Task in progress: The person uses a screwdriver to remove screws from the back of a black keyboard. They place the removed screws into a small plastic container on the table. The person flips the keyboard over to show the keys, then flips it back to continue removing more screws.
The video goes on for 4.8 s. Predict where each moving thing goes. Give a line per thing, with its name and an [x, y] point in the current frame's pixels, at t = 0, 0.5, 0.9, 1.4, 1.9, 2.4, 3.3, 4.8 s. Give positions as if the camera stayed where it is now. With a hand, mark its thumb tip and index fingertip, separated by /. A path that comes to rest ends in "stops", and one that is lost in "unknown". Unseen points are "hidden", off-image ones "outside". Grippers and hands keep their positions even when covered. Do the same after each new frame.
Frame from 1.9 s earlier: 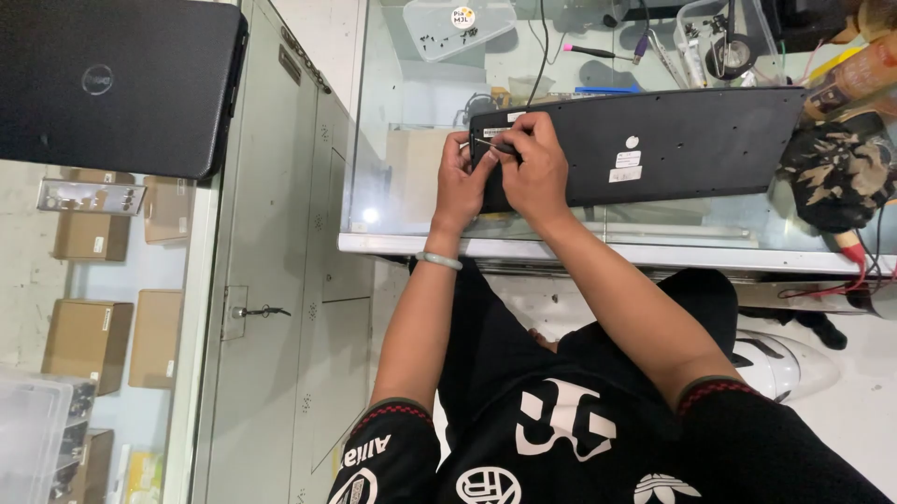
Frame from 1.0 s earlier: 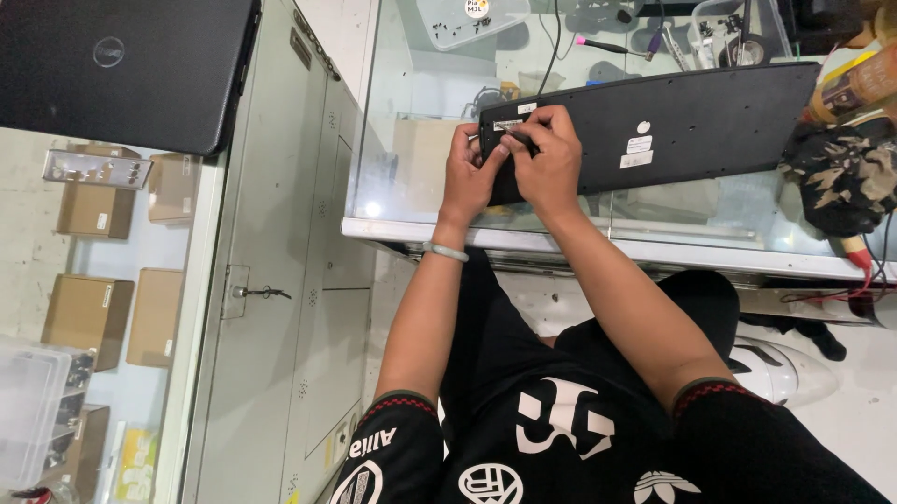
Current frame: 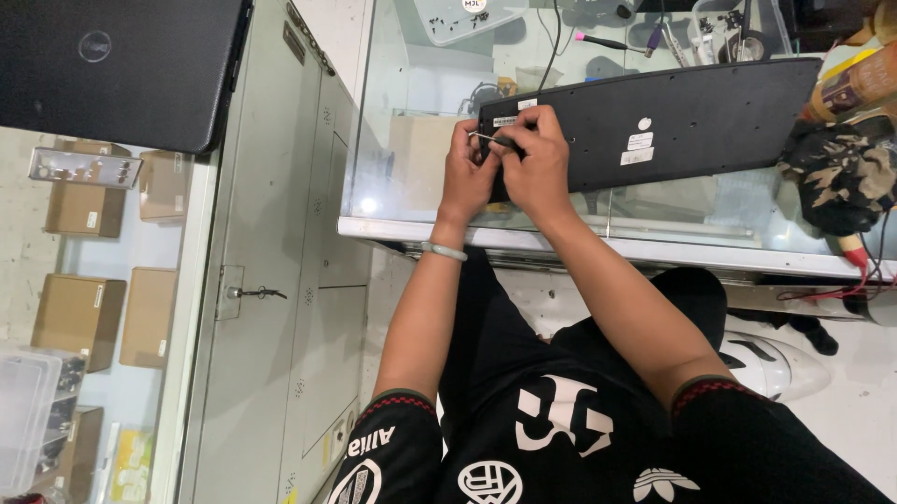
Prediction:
black-handled screwdriver: [502, 141] [497, 139] [499, 128] [495, 136] [510, 126] [517, 172] [503, 154] [502, 165]
right hand: [495, 137]/[499, 139] [491, 136]/[495, 140] [490, 133]/[499, 132] [489, 138]/[500, 136] [487, 138]/[512, 129] [514, 172]/[517, 168] [508, 163]/[515, 167] [502, 175]/[511, 175]

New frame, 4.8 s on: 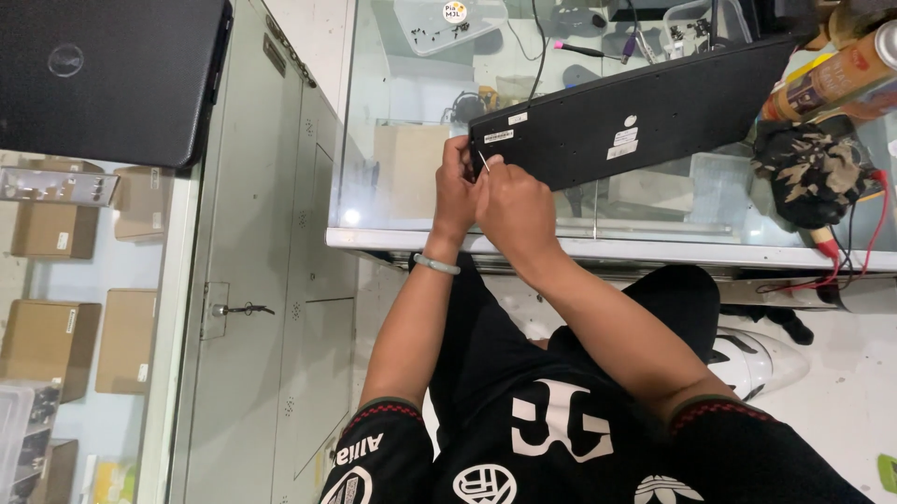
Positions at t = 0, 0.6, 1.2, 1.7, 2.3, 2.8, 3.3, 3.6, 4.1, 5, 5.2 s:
black keyboard: [631, 119] [642, 115] [640, 122] [645, 122] [645, 112] [654, 120] stops
black-handled screwdriver: [488, 169] [495, 172] [496, 173] [493, 192] [504, 198] [513, 195] [508, 187] [502, 189] [506, 192] [512, 192] [514, 191]
left hand: [498, 157]/[479, 142] [499, 164]/[480, 144] [497, 165]/[479, 146] [499, 171]/[480, 149] [504, 165]/[480, 144] [503, 174]/[488, 152] stops
right hand: [488, 180]/[497, 180] [490, 169]/[492, 177] [508, 191]/[506, 192] [496, 173]/[483, 185] [491, 184]/[494, 190] [501, 194]/[509, 187] [517, 210]/[518, 197] [501, 202]/[508, 209] [504, 181]/[500, 193] [505, 194]/[513, 192] [506, 189]/[506, 189]

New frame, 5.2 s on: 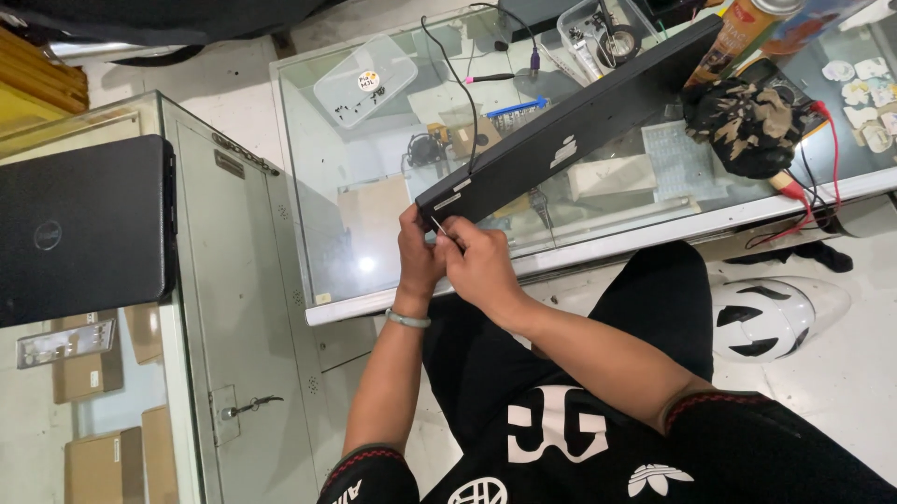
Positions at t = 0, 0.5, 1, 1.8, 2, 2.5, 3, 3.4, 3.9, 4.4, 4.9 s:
black keyboard: [563, 132] [562, 134] [536, 136] [512, 160] [497, 172] [502, 175] [502, 170] [517, 168] [535, 173] [527, 178] [519, 181]
black-handled screwdriver: [447, 235] [455, 242] [703, 151] [694, 144] [675, 153] [680, 152] [677, 155] [680, 155] [703, 151] [687, 152] [680, 151]
left hand: [445, 222]/[426, 206] [449, 218]/[423, 203] [437, 215]/[413, 198] [387, 199]/[377, 190] [374, 196]/[369, 189] [376, 197]/[371, 188] [384, 199]/[370, 194] [649, 166]/[638, 86] [670, 173]/[681, 84] [671, 173]/[670, 89] [479, 101]/[495, 78]
right hand: [439, 236]/[439, 236] [454, 237]/[450, 248] [701, 141]/[684, 145] [658, 134]/[667, 133] [638, 153]/[649, 153] [652, 149]/[656, 151] [650, 154]/[660, 141] [653, 156]/[660, 138] [723, 137]/[689, 142] [675, 143]/[677, 145] [661, 142]/[663, 148]

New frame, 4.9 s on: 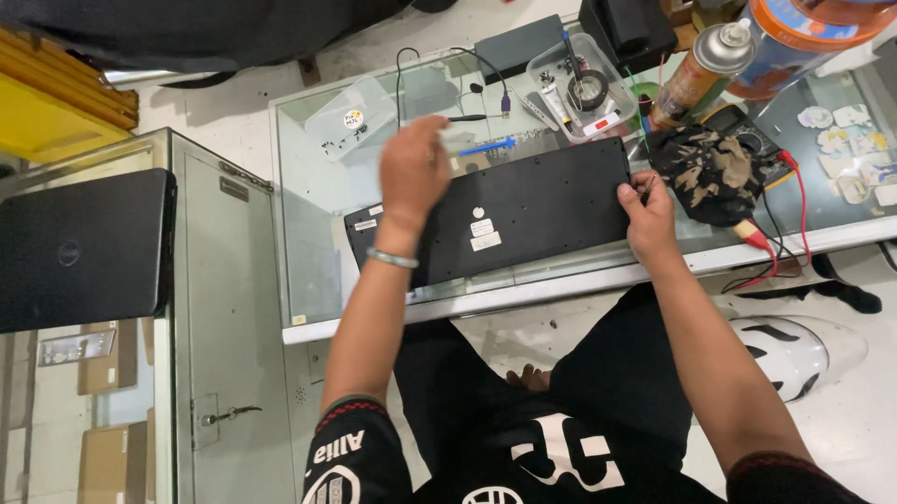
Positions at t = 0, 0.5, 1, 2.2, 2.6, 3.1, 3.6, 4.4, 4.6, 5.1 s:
black keyboard: [488, 214] [477, 217] [474, 218] stops
black-handled screwdriver: [643, 192] [628, 197] [626, 199] [612, 201] [612, 201] [613, 199] [663, 192] [630, 194] stops
left hand: [434, 144]/[447, 125] [319, 148]/[316, 136] [318, 132]/[319, 116] [324, 150]/[317, 152] [353, 127]/[354, 123] [355, 136]/[356, 132] [353, 110]/[353, 106] [594, 186]/[595, 184] stops
right hand: [624, 182]/[628, 188] [612, 181]/[616, 193] [613, 185]/[610, 193] [599, 192]/[601, 196] [598, 190]/[601, 193] [603, 190]/[603, 191] [640, 185]/[630, 190] [607, 197]/[607, 184] [609, 197]/[608, 184] [603, 207]/[606, 181]

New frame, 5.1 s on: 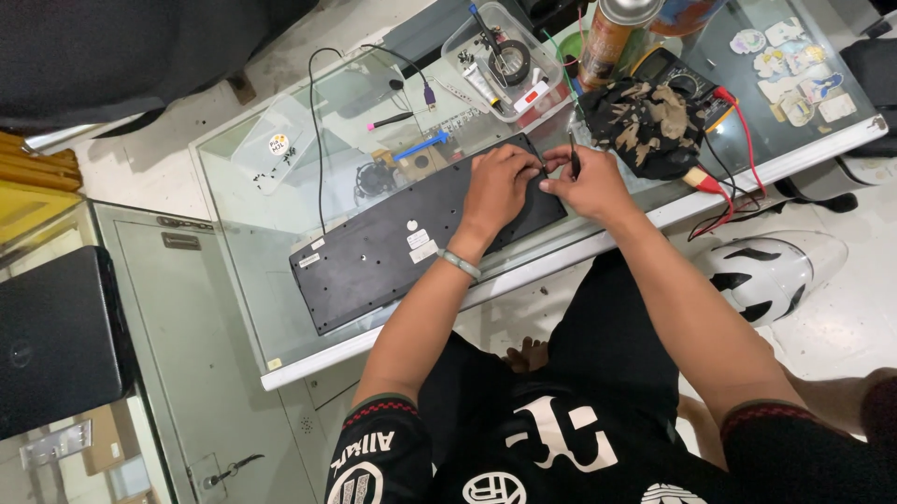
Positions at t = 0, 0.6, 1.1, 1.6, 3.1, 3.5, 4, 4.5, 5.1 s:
black keyboard: [419, 230] [419, 230] [419, 230] [415, 235] [402, 222] [420, 237] [408, 238] [416, 232] [404, 201]
black-handled screwdriver: [575, 161] [569, 171] [565, 170] [554, 175] [611, 186] [630, 172] [594, 192] [618, 192] [630, 187]
left hand: [536, 167]/[537, 168] [532, 167]/[537, 167] [533, 167]/[540, 163] [496, 154]/[479, 153] [555, 183]/[501, 143] [531, 155]/[468, 121] [544, 151]/[492, 119] [555, 148]/[506, 117] [556, 167]/[524, 142]
right hand: [547, 185]/[545, 157] [542, 173]/[542, 163] [545, 165]/[547, 164] [554, 166]/[553, 169] [599, 172]/[595, 171] [611, 147]/[605, 150] [567, 164]/[567, 157] [588, 165]/[582, 164] [602, 177]/[586, 176]

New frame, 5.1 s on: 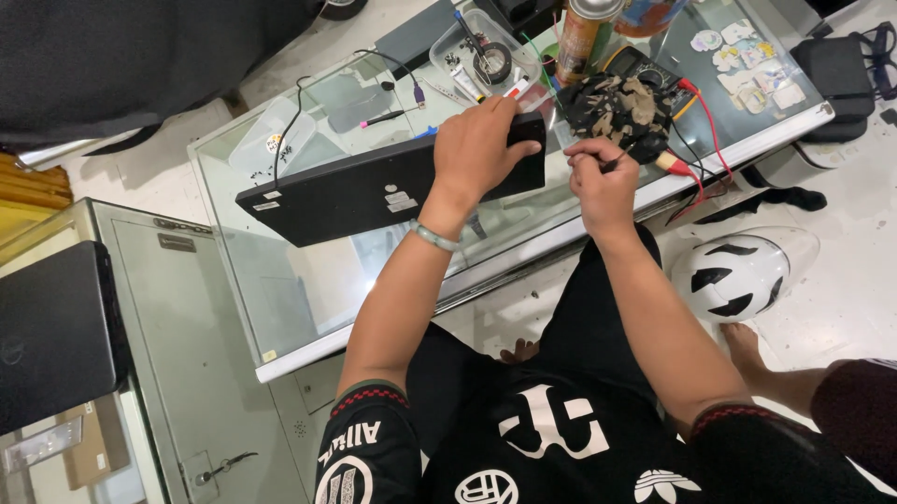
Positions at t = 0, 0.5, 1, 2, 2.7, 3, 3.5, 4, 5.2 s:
black keyboard: [397, 185] [405, 192] [405, 200] [414, 219] [415, 220] stops
black-handled screwdriver: [607, 164] [578, 180] [568, 172] [575, 169] [576, 172] [574, 171] [580, 171] [562, 181] [557, 193]
right hand: [581, 157]/[566, 155] [551, 171]/[546, 165] [543, 162]/[540, 162] [546, 163]/[550, 161] [551, 163]/[555, 166] [552, 164]/[552, 167] [554, 164]/[558, 168] [553, 168]/[555, 171] [558, 175]/[555, 181]

